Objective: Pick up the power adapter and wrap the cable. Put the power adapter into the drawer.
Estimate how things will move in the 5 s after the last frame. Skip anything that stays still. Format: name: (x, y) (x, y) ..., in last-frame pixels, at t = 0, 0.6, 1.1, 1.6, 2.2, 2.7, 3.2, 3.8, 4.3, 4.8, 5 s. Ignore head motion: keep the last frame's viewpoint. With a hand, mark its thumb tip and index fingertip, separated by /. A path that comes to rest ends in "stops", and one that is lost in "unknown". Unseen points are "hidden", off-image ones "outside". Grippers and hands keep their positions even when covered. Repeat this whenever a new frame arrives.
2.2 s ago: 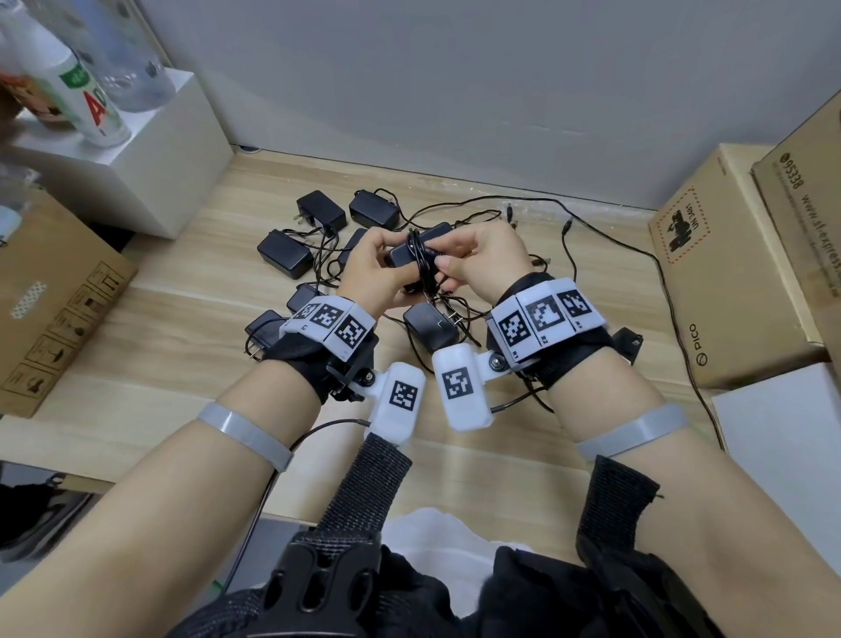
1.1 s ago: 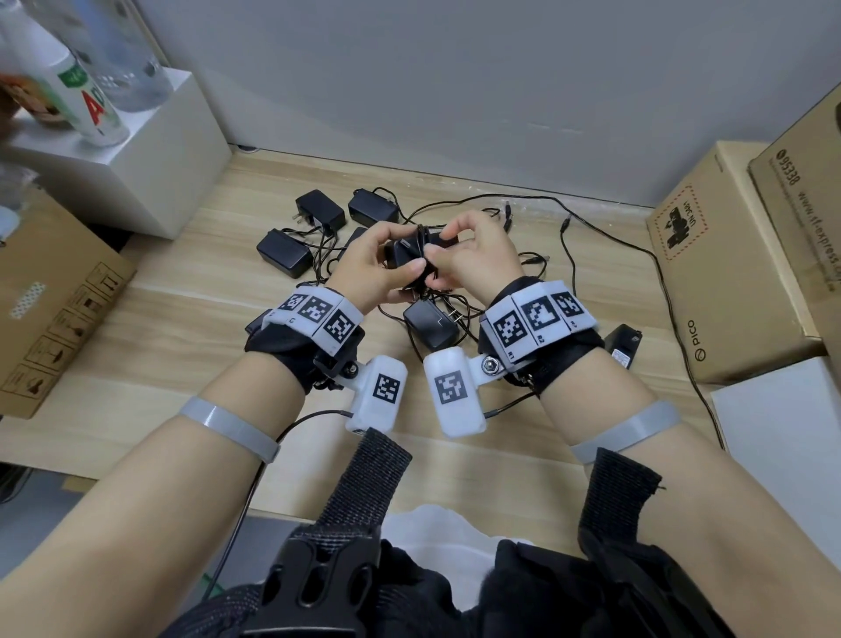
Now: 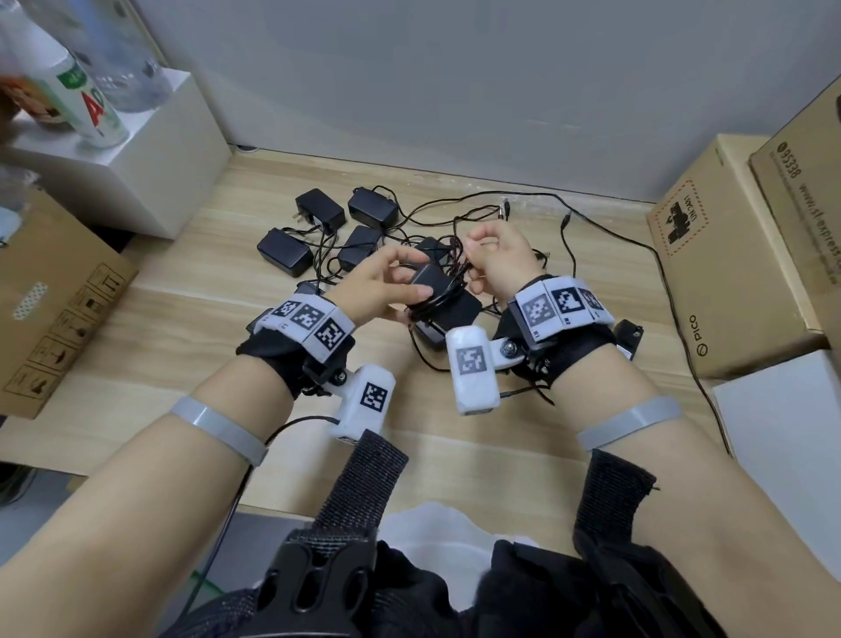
black power adapter with cable: (432, 285) (435, 287) (379, 355) (162, 546) outside outside outside outside hidden hidden hidden
black power adapter with cable: (453, 317) (453, 317) (453, 317) (453, 317) (453, 317) (453, 317) (453, 317) (453, 317) (444, 315) (447, 324) (453, 282)
left hand: (428, 294)/(430, 263) (438, 266)/(441, 270) (350, 300)/(382, 324) (150, 552)/(150, 513) outside outside outside (338, 375)/(335, 362) (435, 332)/(416, 296) (438, 326)/(432, 327) (444, 276)/(430, 284)
right hand: (466, 243)/(468, 240) (460, 258)/(438, 264) (379, 317)/(387, 336) (160, 510)/(167, 520) outside outside outside (364, 367)/(352, 363) (453, 341)/(452, 314) (445, 354)/(452, 309) (440, 309)/(457, 260)

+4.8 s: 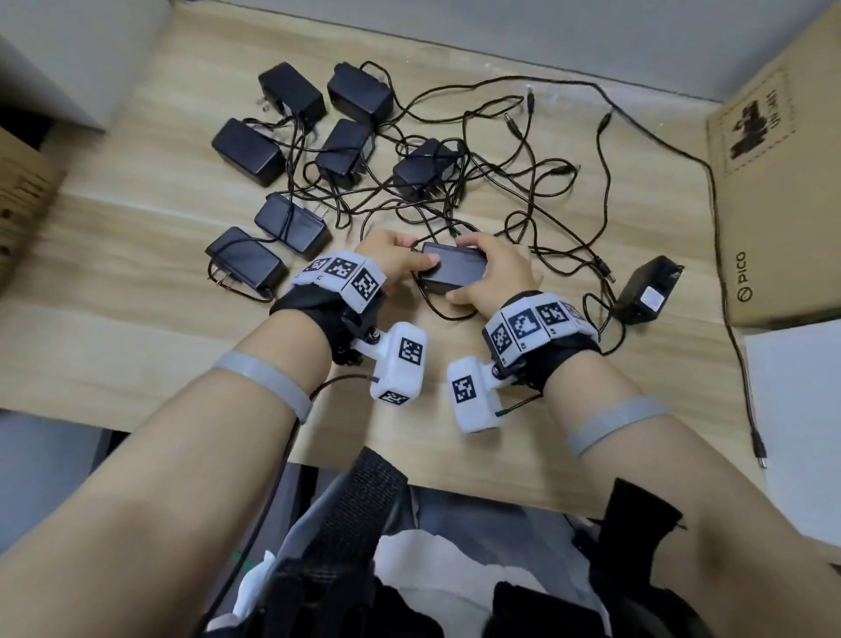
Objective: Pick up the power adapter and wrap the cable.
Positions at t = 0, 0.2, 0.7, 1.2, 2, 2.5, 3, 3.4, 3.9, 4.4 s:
black power adapter with cable: (452, 266) (463, 212) (477, 82) (446, 92) (467, 103) (441, 45) (373, 12) (458, 61) (522, 32) (491, 84)
left hand: (439, 258)/(431, 259) (449, 195)/(431, 206) (528, 16)/(523, 89) (443, 47)/(469, 74) (482, 155)/(488, 72) (454, 21)/(438, 73) outside/(385, 33) (465, 43)/(463, 93) (523, 28)/(528, 52) (492, 96)/(457, 69)
right hand: (446, 291)/(456, 237) (442, 241)/(467, 174) (469, 59)/(495, 1) (450, 136)/(470, 98) (518, 118)/(545, 116) (578, 115)/(574, 82) (572, 146)/(564, 153) (548, 71)/(512, 91) (513, 126)/(495, 115) (455, 194)/(461, 196)

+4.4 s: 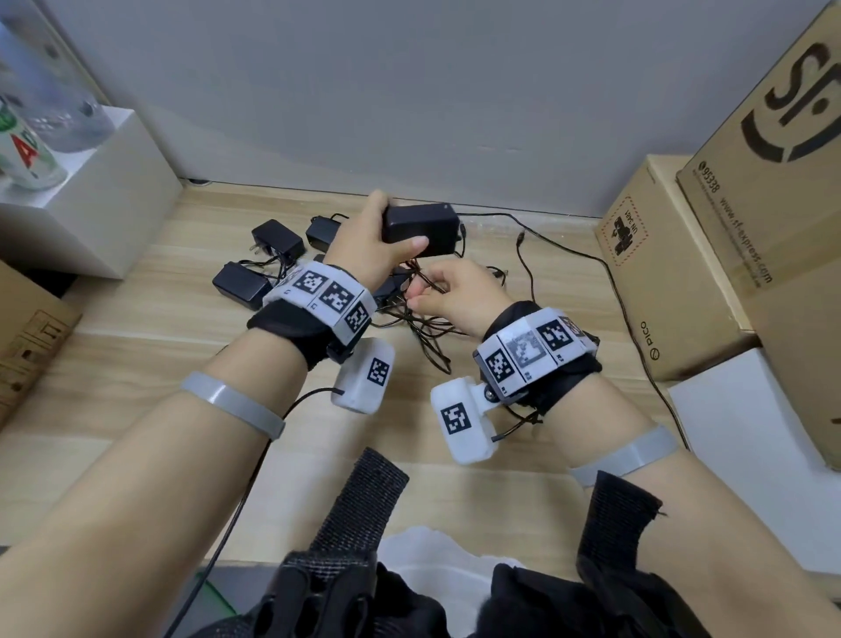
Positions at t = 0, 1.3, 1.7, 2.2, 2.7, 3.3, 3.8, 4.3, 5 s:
black power adapter with cable: (420, 229) (432, 219) (415, 249) (436, 252) (420, 222) (428, 296) (444, 224) (428, 243) (437, 209)
left hand: (423, 235)/(397, 222) (430, 227)/(422, 213) (418, 269)/(412, 244) (433, 270)/(437, 240) (417, 228)/(412, 212) (425, 306)/(428, 279) (438, 238)/(434, 216) (428, 264)/(410, 242) (430, 225)/(423, 203)
right hand: (405, 300)/(409, 302) (427, 270)/(413, 288) (412, 277)/(415, 289) (463, 247)/(449, 256) (420, 293)/(411, 316) (435, 257)/(439, 261) (431, 278)/(417, 292) (416, 270)/(419, 277) (438, 281)/(421, 292)

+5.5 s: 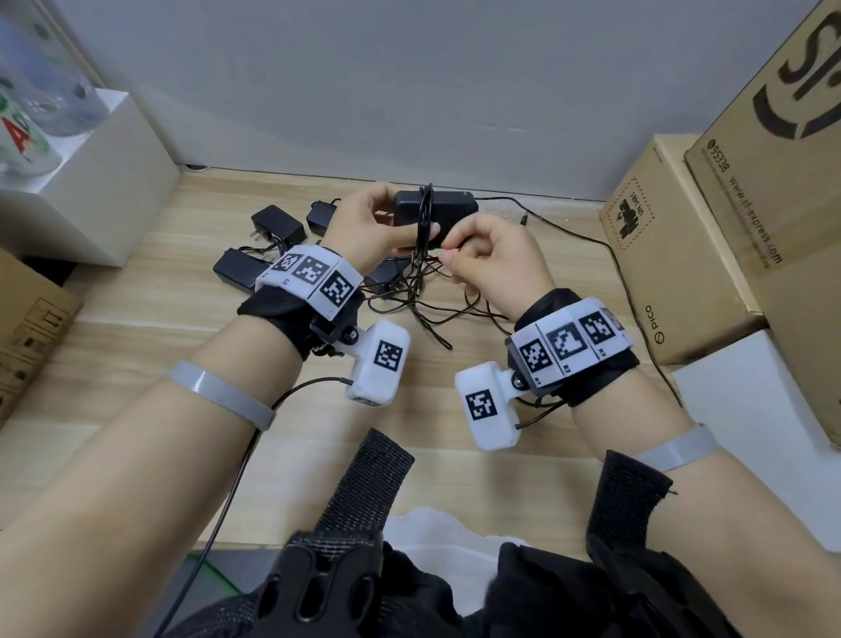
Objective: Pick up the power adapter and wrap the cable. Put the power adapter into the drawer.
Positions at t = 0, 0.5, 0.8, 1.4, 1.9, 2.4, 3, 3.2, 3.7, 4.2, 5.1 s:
black power adapter with cable: (434, 216) (437, 231) (439, 234) (442, 232) (436, 232) (431, 238) (429, 235) (434, 244) (454, 272) (448, 275) (342, 384)
left hand: (436, 231)/(417, 212) (431, 238)/(436, 194) (433, 240)/(441, 205) (439, 245)/(440, 199) (432, 244)/(437, 200) (423, 232)/(439, 207) (437, 224)/(447, 191) (440, 249)/(450, 202) (440, 278)/(447, 242) (437, 258)/(436, 230) (328, 362)/(332, 363)
right hand: (441, 255)/(446, 252) (466, 209)/(465, 204) (466, 211)/(458, 207) (451, 229)/(462, 232) (453, 222)/(453, 230) (448, 229)/(447, 235) (453, 214)/(447, 219) (417, 232)/(444, 215) (447, 208)/(459, 219) (468, 222)/(474, 234) (346, 358)/(359, 370)

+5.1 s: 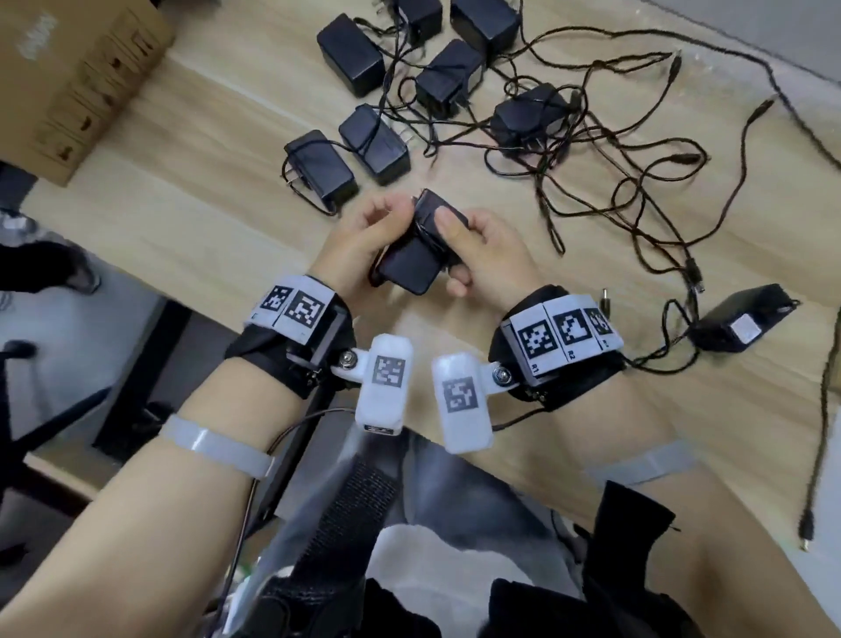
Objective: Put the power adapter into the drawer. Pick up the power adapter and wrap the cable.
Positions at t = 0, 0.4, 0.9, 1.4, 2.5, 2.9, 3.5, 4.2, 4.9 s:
black power adapter with cable: (420, 242) (234, 347) (216, 455) (211, 461) hidden hidden hidden hidden hidden
black power adapter with cable: (742, 318) (742, 318) (742, 318) (742, 318) (742, 318) (742, 318) (704, 282) (611, 111) (670, 120)
left hand: (414, 207)/(418, 211) (222, 348)/(240, 320) (133, 481)/(107, 472) (139, 496)/(114, 484) (293, 236)/(289, 214) (630, 205)/(647, 181) (684, 255)/(708, 240) (652, 64)/(662, 99) (732, 105)/(755, 58)
right hand: (436, 211)/(446, 233) (233, 333)/(252, 334) (225, 445)/(233, 443) (224, 455)/(224, 457) (314, 244)/(305, 247) (691, 225)/(695, 210) (720, 299)/(773, 282) (740, 163)/(755, 116) (624, 181)/(596, 192)

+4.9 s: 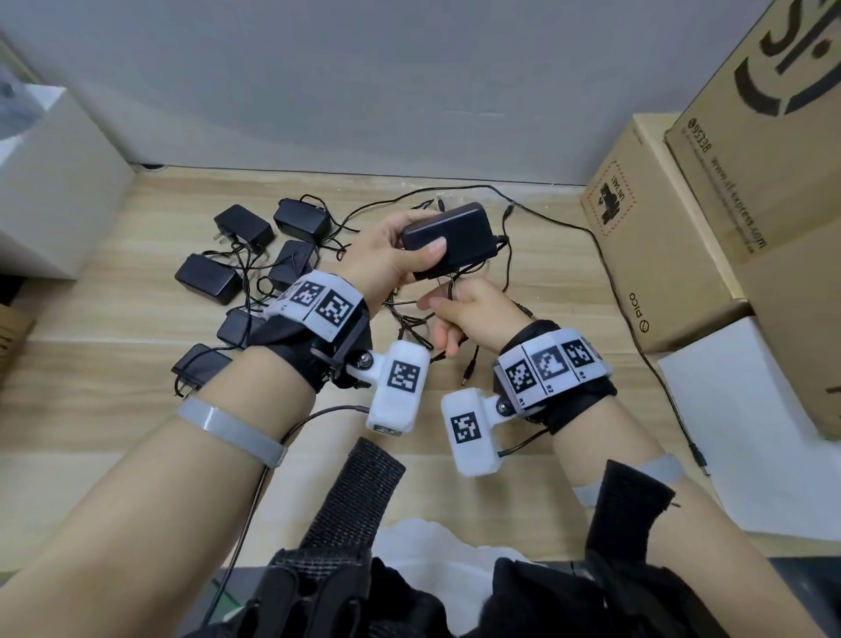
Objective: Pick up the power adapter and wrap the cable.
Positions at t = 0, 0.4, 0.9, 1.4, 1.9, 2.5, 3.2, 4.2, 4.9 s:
black power adapter with cable: (449, 239) (457, 247) (416, 263) (435, 314) (447, 248) (460, 301) (426, 230) (433, 311) (447, 241)
left hand: (450, 247)/(450, 219) (459, 266)/(451, 226) (418, 281)/(412, 241) (418, 338)/(435, 304) (451, 268)/(445, 245) (466, 317)/(471, 293) (432, 237)/(419, 228) (431, 331)/(435, 293) (438, 247)/(457, 245)
right hand: (430, 297)/(418, 309) (425, 312)/(417, 325) (430, 287)/(443, 302) (478, 234)/(478, 250) (445, 289)/(440, 304) (511, 236)/(515, 270) (421, 305)/(443, 337) (449, 252)/(470, 282) (478, 245)/(463, 307)

